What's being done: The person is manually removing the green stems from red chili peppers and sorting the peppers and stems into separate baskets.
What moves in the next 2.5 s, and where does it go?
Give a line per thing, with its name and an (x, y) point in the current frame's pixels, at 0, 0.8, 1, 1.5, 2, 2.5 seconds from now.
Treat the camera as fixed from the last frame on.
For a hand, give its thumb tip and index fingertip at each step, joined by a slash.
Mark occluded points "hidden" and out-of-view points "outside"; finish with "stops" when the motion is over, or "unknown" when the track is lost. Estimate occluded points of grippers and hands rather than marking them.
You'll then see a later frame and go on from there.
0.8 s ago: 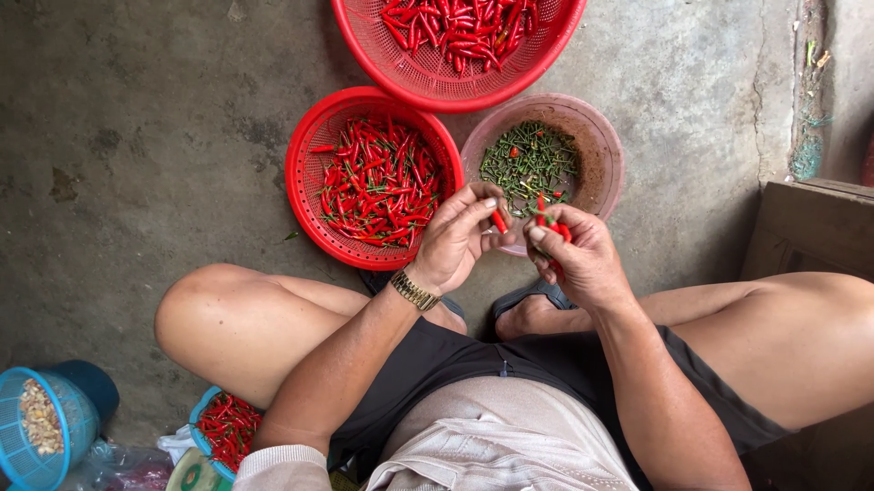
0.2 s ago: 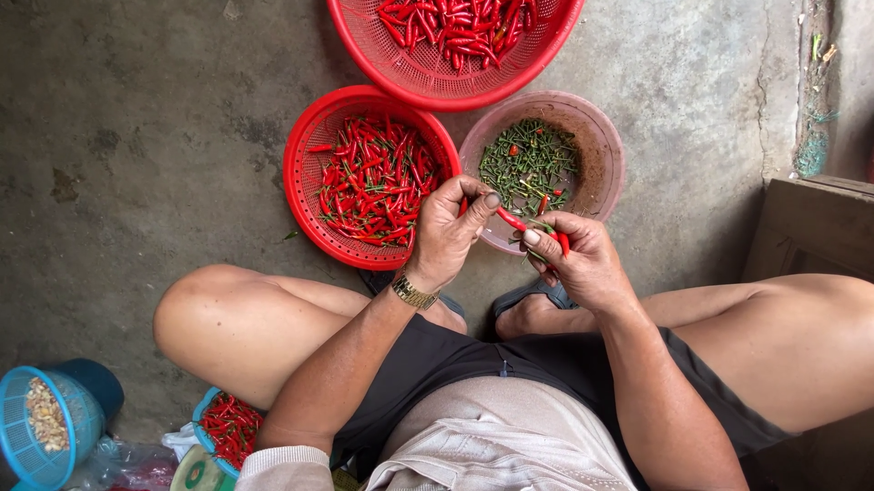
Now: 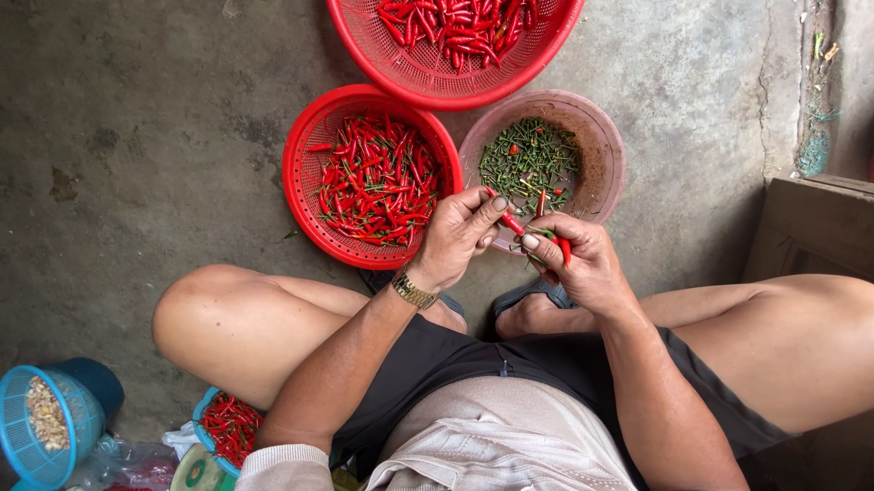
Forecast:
bunch of red chilies with stems: (559, 245) (570, 232) (565, 236) (561, 236) (544, 247) (560, 234)
small handful of red chilies: (489, 198) (466, 198) (465, 202) (469, 220) (498, 224) (480, 205)
left hand: (501, 199)/(504, 211) (493, 195)/(498, 199) (496, 199)/(498, 202) (478, 190)/(489, 199) (524, 232)/(520, 222) (507, 210)/(506, 207)
right hand: (528, 238)/(526, 242) (547, 214)/(541, 211) (533, 220)/(532, 226) (531, 226)/(527, 216) (514, 242)/(519, 193) (538, 219)/(526, 224)

